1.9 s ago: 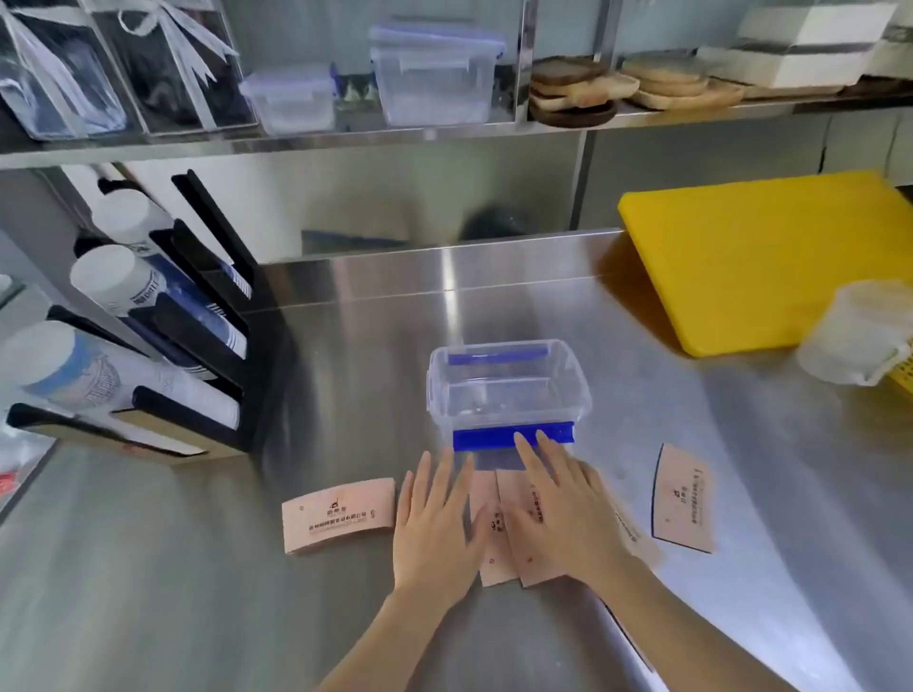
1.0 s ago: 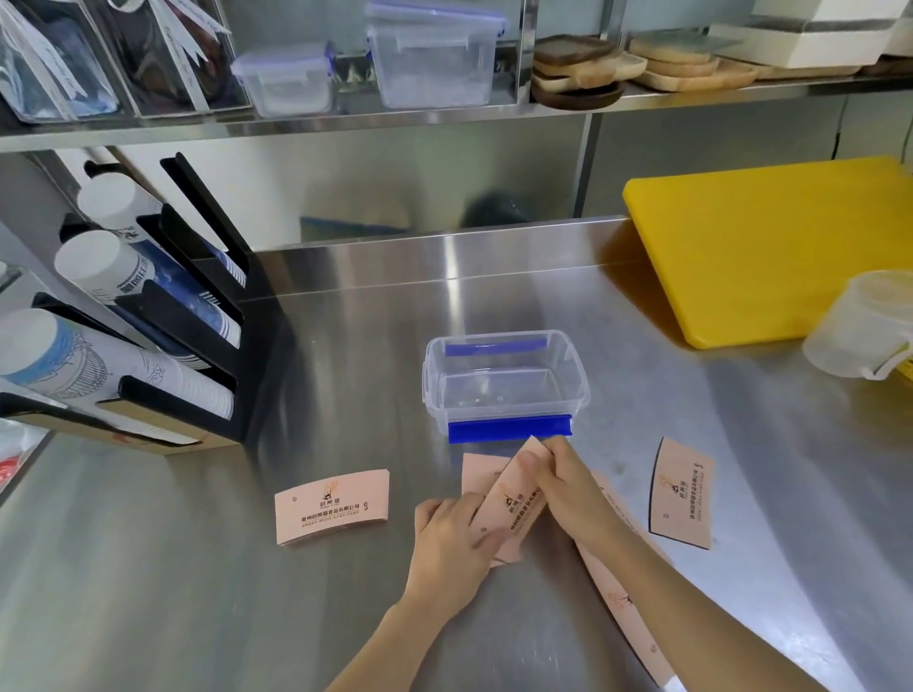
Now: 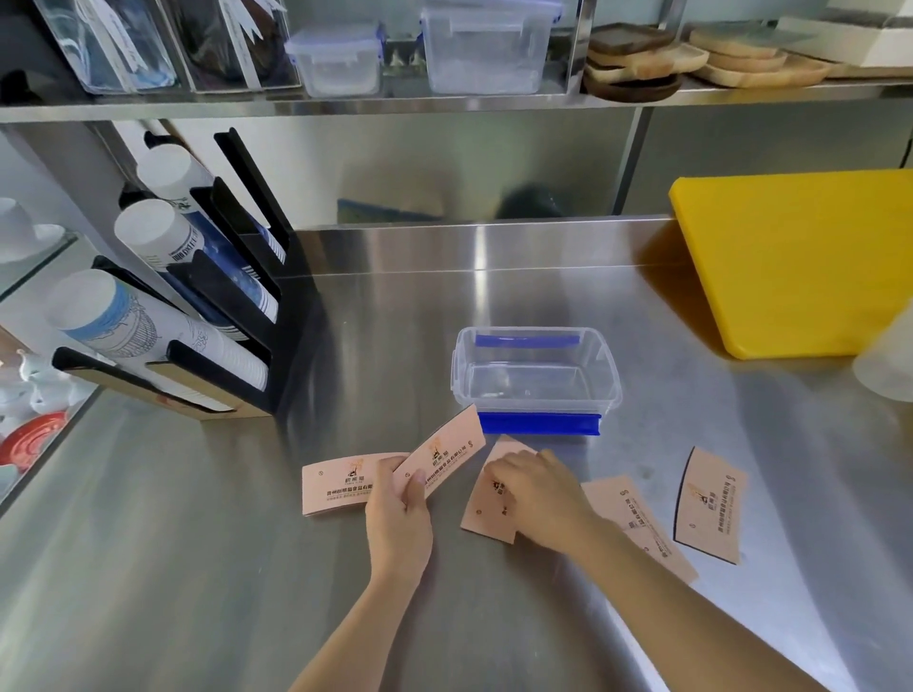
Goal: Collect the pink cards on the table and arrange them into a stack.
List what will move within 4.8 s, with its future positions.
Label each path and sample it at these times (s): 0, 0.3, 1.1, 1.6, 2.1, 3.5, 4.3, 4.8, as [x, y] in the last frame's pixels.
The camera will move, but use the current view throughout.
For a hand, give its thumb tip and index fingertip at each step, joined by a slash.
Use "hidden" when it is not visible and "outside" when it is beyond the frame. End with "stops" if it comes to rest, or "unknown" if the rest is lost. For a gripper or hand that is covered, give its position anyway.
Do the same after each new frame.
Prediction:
pink card (grows into a stack): [441, 452] [440, 455] [493, 478] [526, 473] [520, 473] [527, 492] [521, 482] [516, 463]
pink card: [639, 526] [639, 526] [639, 526] [637, 522] [639, 496] hidden hidden hidden
pink card: [649, 619] [649, 619] [649, 619] [649, 619] [649, 619] [649, 619] [620, 614] [561, 505]
left hand: [416, 470]/[418, 462] [411, 474]/[416, 460] [472, 482]/[473, 483] [488, 479]/[490, 476] [484, 478]/[490, 477] [487, 489]/[484, 481] [480, 488]/[477, 478] [477, 483]/[476, 480]
right hand: [503, 490]/[484, 466] [513, 500]/[472, 459] [503, 470]/[519, 453] [570, 497]/[608, 448] [603, 438]/[624, 448] [554, 496]/[574, 468] [560, 555]/[573, 541] [582, 505]/[578, 496]

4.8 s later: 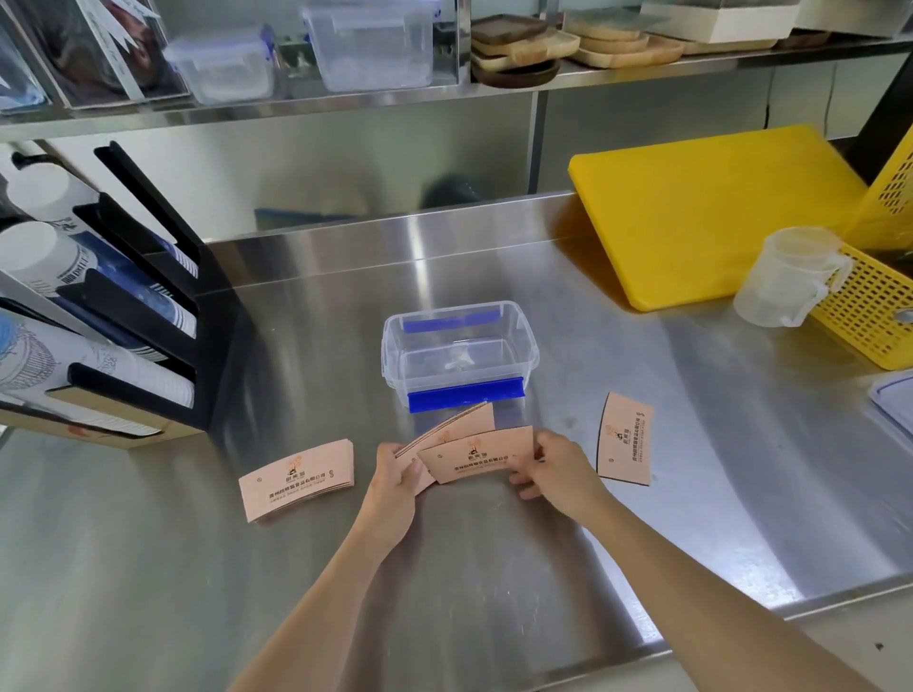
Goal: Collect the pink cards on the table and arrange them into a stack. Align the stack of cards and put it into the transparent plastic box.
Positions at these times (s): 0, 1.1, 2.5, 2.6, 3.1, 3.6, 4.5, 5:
pink card (grows into a stack): [445, 431] [484, 443] [461, 433] [455, 437] [441, 437] [389, 420] [293, 473] [295, 477]
left hand: [416, 457]/[414, 455] [453, 454]/[446, 441] [432, 440]/[421, 423] [425, 439]/[412, 419] [408, 447]/[405, 437] [346, 428]/[344, 412] [246, 492]/[246, 488] [284, 471]/[261, 490]
right hand: [513, 460]/[510, 452] [558, 434]/[560, 398] [477, 429]/[485, 403] [481, 434]/[482, 411] [481, 432]/[480, 418] [436, 416]/[431, 400] [339, 453]/[343, 449] [323, 466]/[345, 465]

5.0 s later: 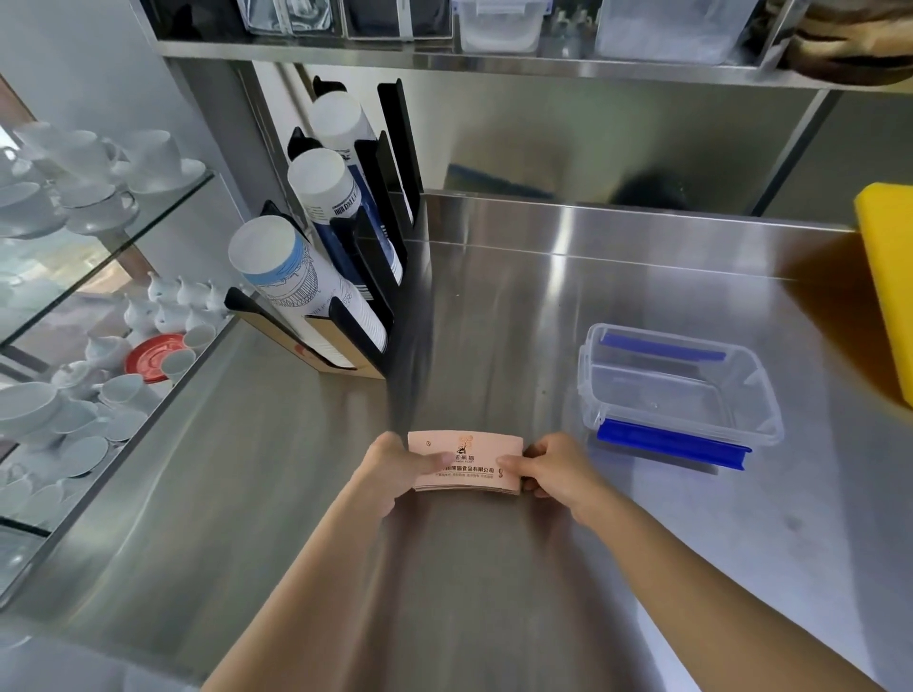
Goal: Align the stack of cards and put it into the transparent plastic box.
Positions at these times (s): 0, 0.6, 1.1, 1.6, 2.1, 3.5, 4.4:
pink card (grows into a stack): [465, 461] [469, 472] [476, 483] [482, 482] [470, 486] [582, 387] [667, 376]
left hand: [461, 453]/[426, 457] [457, 496]/[436, 440] [428, 440]/[440, 468] [433, 446]/[454, 450] [447, 510]/[433, 464] [526, 393]/[496, 405] [616, 363]/[614, 354]
right hand: [496, 461]/[514, 468] [508, 489]/[511, 442] [520, 439]/[511, 470] [528, 444]/[509, 457] [530, 436]/[513, 454] [635, 396]/[668, 395] [720, 390]/[714, 382]

